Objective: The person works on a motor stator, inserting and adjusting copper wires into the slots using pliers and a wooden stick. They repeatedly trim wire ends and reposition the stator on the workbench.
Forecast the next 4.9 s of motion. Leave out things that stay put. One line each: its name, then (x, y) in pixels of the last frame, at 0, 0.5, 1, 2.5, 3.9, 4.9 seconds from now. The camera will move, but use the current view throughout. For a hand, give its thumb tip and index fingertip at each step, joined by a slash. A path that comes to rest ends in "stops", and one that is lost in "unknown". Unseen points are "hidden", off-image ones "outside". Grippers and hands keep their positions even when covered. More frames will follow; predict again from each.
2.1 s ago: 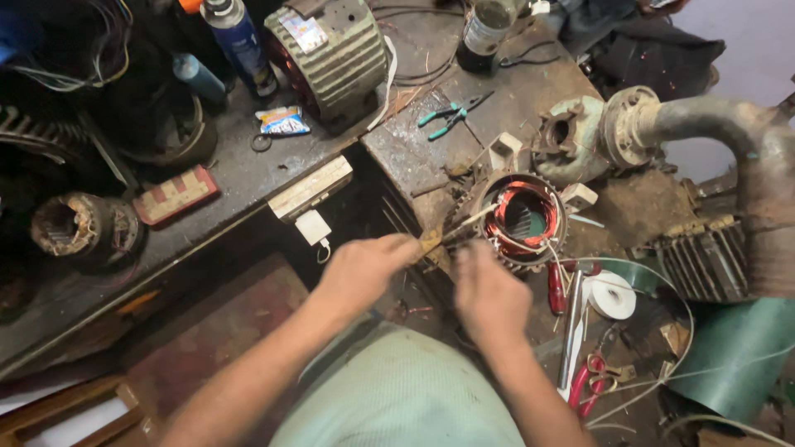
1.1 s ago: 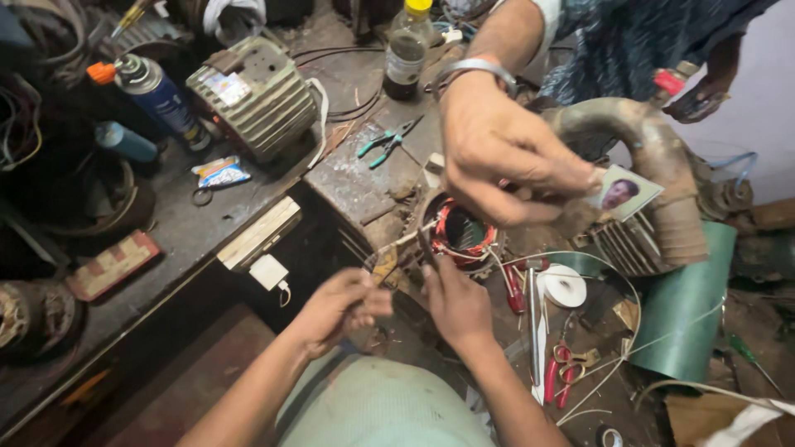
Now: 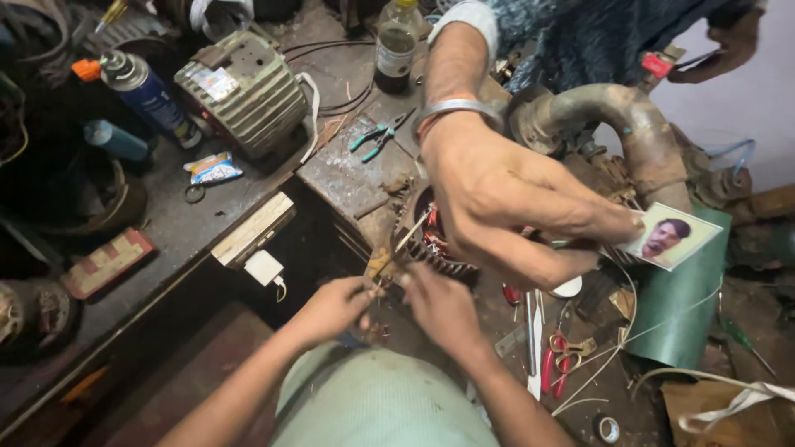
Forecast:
motor stator with copper windings: (432, 236) (432, 236) (432, 236) (432, 236) (470, 219) (447, 216)
flat dark metal scraping blade: (400, 264) (397, 254) (396, 265) (369, 273) (551, 238) (545, 295)
sleeved copper lead wire: (405, 240) (400, 236) (404, 237) (389, 240) (428, 174) (428, 174)
left hand: (372, 299)/(376, 289) (345, 297)/(352, 279) (372, 298)/(376, 288) (345, 298)/(355, 275) (461, 204)/(445, 165) (362, 261)/(358, 243)
right hand: (403, 280)/(406, 271) (391, 283)/(396, 276) (404, 278)/(408, 275) (379, 278)/(391, 276) (545, 224)/(542, 214) (536, 291)/(524, 284)

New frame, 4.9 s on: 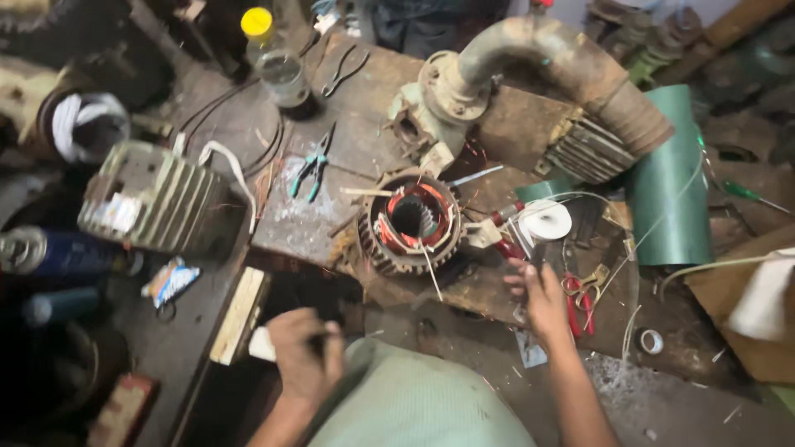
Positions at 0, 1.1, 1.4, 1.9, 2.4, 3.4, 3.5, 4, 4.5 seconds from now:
flat dark metal scraping blade: (537, 255) (457, 273) (432, 278) (436, 286) (439, 294) hidden hidden (430, 277) (411, 294)
sleeved copper lead wire: (434, 276) (407, 311) (410, 299) (410, 311) (414, 305) (408, 333) (410, 329) (398, 326) (404, 326)
left hand: (344, 319)/(330, 308) (390, 374)/(390, 364) (410, 354)/(417, 332) (396, 374)/(395, 352) (425, 344)/(421, 352) (411, 379)/(402, 360) (406, 370)/(402, 357) stops
right hand: (526, 255)/(513, 251) (415, 337)/(416, 328) (440, 300)/(437, 285) (432, 322)/(425, 312) (459, 309)/(451, 291) (419, 334)/(425, 326) (420, 330)/(420, 319) (441, 293)/(438, 280) (416, 311)/(427, 305)

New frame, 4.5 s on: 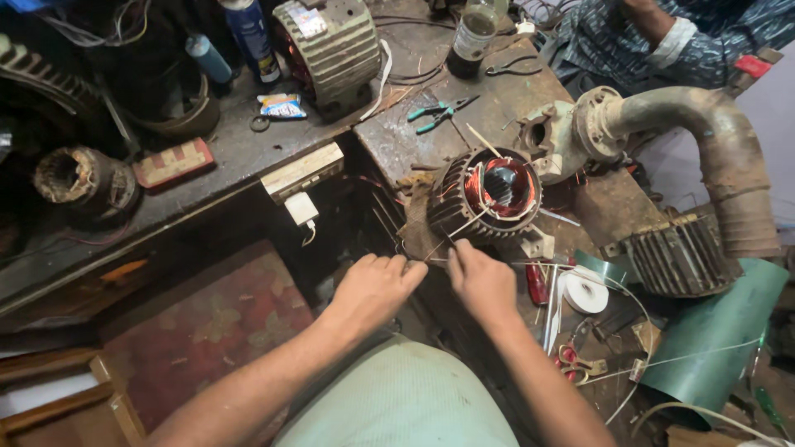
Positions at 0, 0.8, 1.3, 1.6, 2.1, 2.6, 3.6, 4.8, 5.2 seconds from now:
flat dark metal scraping blade: (450, 243) hidden hidden hidden (429, 265) (422, 273) (446, 242) (486, 226) (449, 248)
sleeved copper lead wire: (452, 233) (450, 237) (449, 239) (464, 235) (450, 239) (450, 242) (454, 231) (441, 214) (448, 233)
left hand: (404, 286)/(412, 273) (401, 282)/(406, 270) (404, 288)/(408, 277) (423, 283)/(425, 282) (405, 283)/(411, 271) (414, 279)/(414, 271) (405, 284)/(407, 275) (415, 261)/(427, 259) (398, 277)/(407, 265)
right hand: (443, 258)/(453, 262) (432, 267)/(444, 265) (438, 272)/(445, 265) (445, 266)/(453, 262) (432, 270)/(440, 265) (422, 279)/(430, 272) (437, 252)/(446, 256) (482, 245)/(485, 242) (431, 263)/(437, 252)

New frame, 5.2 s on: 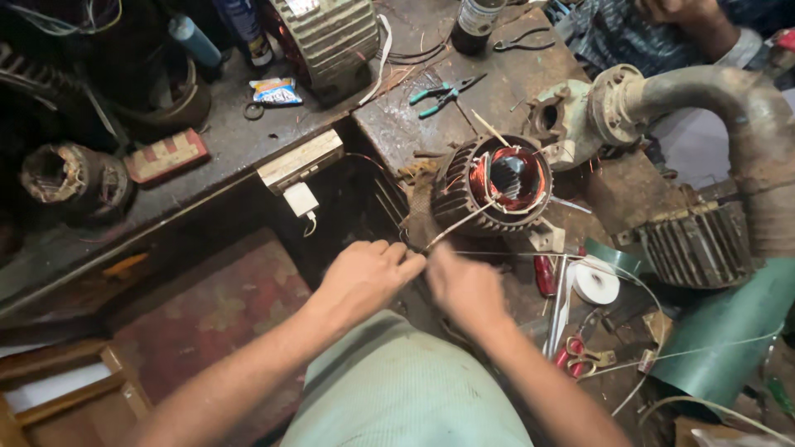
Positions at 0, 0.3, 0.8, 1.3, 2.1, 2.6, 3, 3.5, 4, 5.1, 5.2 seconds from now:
flat dark metal scraping blade: (454, 242) (422, 259) hidden hidden (423, 260) (489, 224) hidden hidden hidden (425, 262) (429, 258)
left hand: (400, 276)/(409, 263) (410, 276)/(409, 267) (400, 284)/(411, 260) (404, 283)/(406, 272) (406, 295)/(410, 268) (429, 281)/(430, 271) (400, 273)/(407, 260) (419, 279)/(421, 267) (405, 289)/(410, 266) (416, 273)/(415, 269) (423, 272)/(428, 272)
right hand: (435, 259)/(441, 247) (423, 270)/(430, 265) (440, 255)/(450, 254) (438, 259)/(448, 263) (428, 265)/(430, 246) (484, 237)/(482, 242) (440, 254)/(452, 257) (463, 247)/(474, 252) (432, 265)/(442, 260) (423, 271)/(432, 263) (449, 256)/(461, 258)

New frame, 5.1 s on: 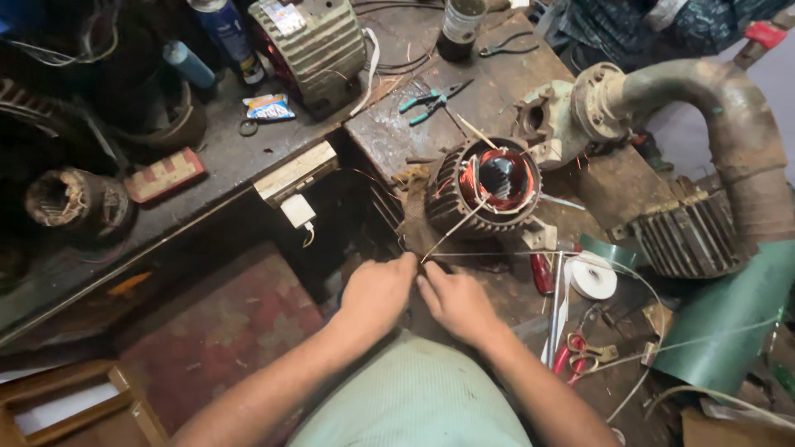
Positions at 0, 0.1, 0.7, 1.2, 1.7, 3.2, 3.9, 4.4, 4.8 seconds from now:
flat dark metal scraping blade: (421, 266) (425, 261) (448, 234) (578, 294) (591, 262) stops
sleeved copper lead wire: (452, 230) (460, 227) (455, 222) (448, 230) (448, 230) (521, 240) (481, 225) stops
left hand: (413, 277)/(412, 273) (419, 275)/(425, 275) (395, 279)/(408, 261) (349, 202)/(337, 199) (521, 99)/(530, 106) (446, 210)/(463, 195) (462, 207)/(472, 199) (470, 219)/(479, 211) (475, 224)/(494, 214)
right hand: (420, 274)/(428, 267) (444, 258)/(456, 259) (441, 247)/(453, 256) (565, 285)/(563, 280) (514, 252)/(535, 254) (523, 276)/(510, 265) (444, 230)/(444, 235) (441, 229)/(443, 240) (472, 230)/(489, 225)

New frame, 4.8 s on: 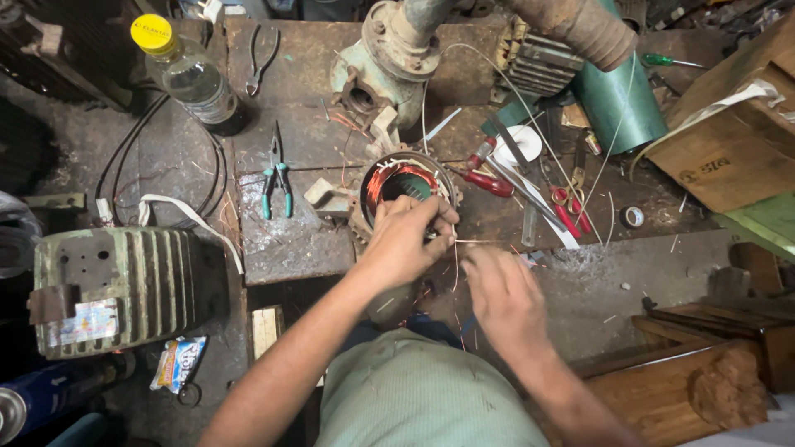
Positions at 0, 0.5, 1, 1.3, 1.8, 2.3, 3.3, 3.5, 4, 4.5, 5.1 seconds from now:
sleeved copper lead wire: (455, 246) (455, 251) (457, 248) (458, 245) (459, 245) (458, 242) (458, 238) (461, 242) (460, 246) (460, 246) (432, 256)
left hand: (448, 243)/(450, 220) (450, 243)/(452, 223) (448, 240)/(449, 225) (452, 240)/(449, 225) (450, 242)/(447, 229) (443, 240)/(443, 233) (438, 240)/(434, 241) (440, 241)/(432, 243) (438, 244)/(429, 246) (448, 244)/(442, 239) (451, 251)/(458, 245)
right hand: (465, 262)/(473, 246) (466, 247)/(457, 252) (461, 251)/(460, 237) (472, 264)/(477, 250) (465, 269)/(473, 255) (466, 261)/(470, 248) (476, 243)/(469, 241) (489, 256)/(489, 248) (488, 268)/(493, 259) (576, 240)/(586, 234) (560, 208)/(572, 195)

